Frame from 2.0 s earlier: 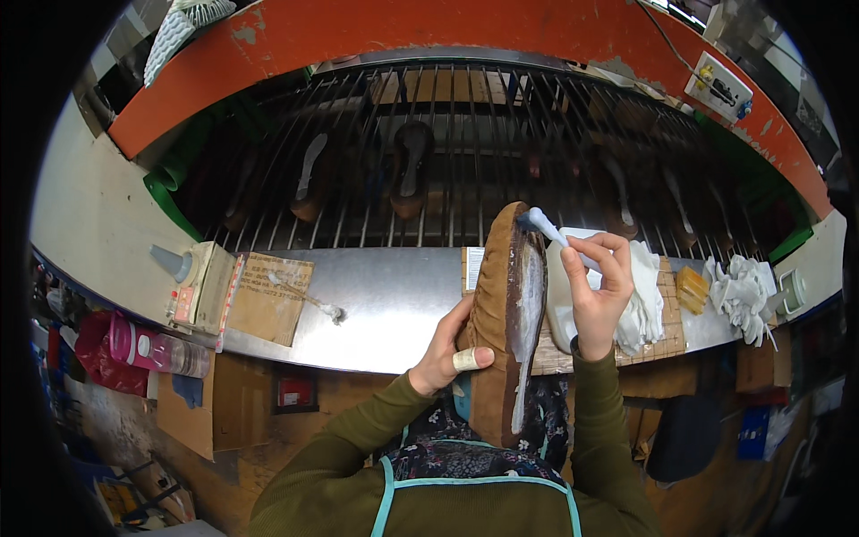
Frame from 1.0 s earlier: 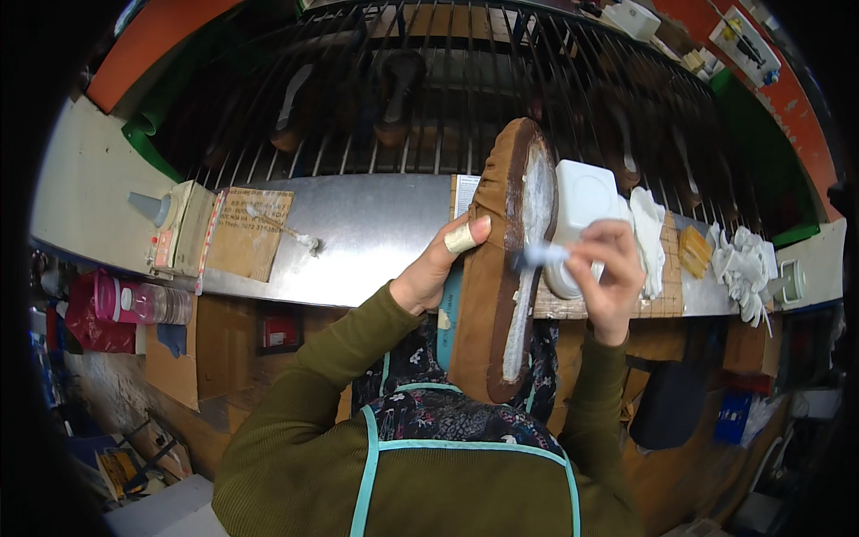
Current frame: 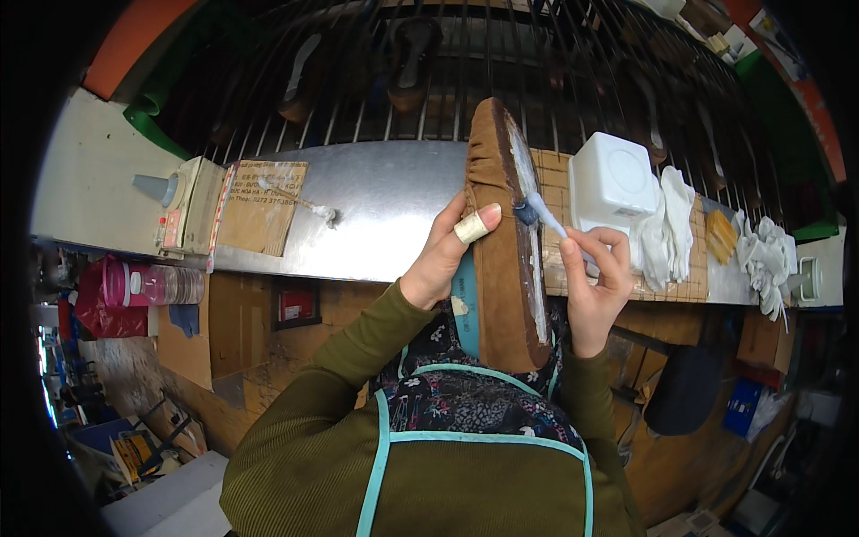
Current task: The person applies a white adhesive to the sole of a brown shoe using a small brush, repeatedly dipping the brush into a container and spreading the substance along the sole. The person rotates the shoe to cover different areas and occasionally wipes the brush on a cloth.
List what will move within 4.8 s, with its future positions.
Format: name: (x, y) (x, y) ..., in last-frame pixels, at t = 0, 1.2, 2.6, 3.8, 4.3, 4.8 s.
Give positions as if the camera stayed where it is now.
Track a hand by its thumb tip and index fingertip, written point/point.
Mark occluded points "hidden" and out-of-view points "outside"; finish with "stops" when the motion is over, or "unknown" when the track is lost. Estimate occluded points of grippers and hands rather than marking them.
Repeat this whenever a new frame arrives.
brown suede shoe: (507, 239) (504, 209) (467, 320) (508, 349) (485, 311) (499, 197)
small white-handled glue brush: (558, 230) (567, 280) (526, 268) (513, 274) (632, 227) (538, 256)
left hand: (492, 206)/(503, 187) (492, 154)/(510, 156) (498, 350)/(529, 318) (504, 278)/(544, 333) (478, 206)/(546, 249) (441, 148)/(511, 147)
right hand: (565, 241)/(569, 230) (569, 288)/(574, 275) (503, 296)/(493, 269) (510, 292)/(501, 275) (618, 257)/(615, 240) (553, 268)/(558, 254)

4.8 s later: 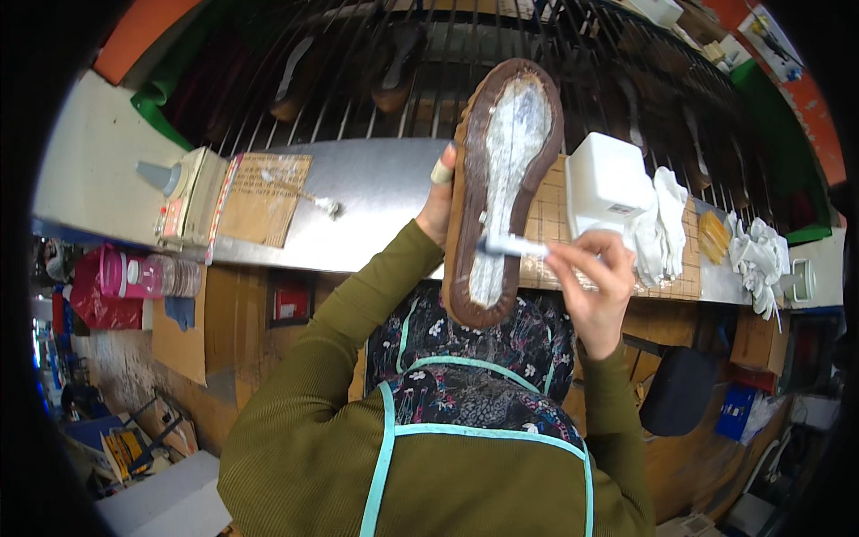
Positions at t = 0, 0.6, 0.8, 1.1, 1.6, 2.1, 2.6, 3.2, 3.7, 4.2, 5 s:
brown suede shoe: (501, 191) (494, 184) (493, 179) (493, 193) (507, 201) (516, 211) (505, 204) (484, 193) hidden hidden (498, 195)
small white-handled glue brush: (537, 250) (581, 228) (560, 295) (634, 261) (624, 266) (577, 147) (557, 201) (632, 258) (635, 279) stops
white fabric sole filler piece: hidden hidden hidden hidden hidden hidden hidden hidden (667, 223) (671, 221) (527, 238)
left hand: (448, 141)/(512, 145) (444, 156)/(506, 151) (443, 141)/(500, 141) (446, 150)/(496, 152) (460, 168)/(510, 168) (465, 179)/(520, 181) (454, 162)/(512, 164) (431, 158)/(488, 152) unknown
right hand: (552, 259)/(558, 244) (569, 250)/(579, 232) (560, 309)/(570, 294) (628, 277)/(633, 274) (621, 274)/(618, 273) (579, 180)/(591, 164) (571, 227)/(577, 209) (622, 274)/(628, 264) (665, 188)/(674, 184) (682, 214)/(688, 209) (542, 195)/(546, 184)

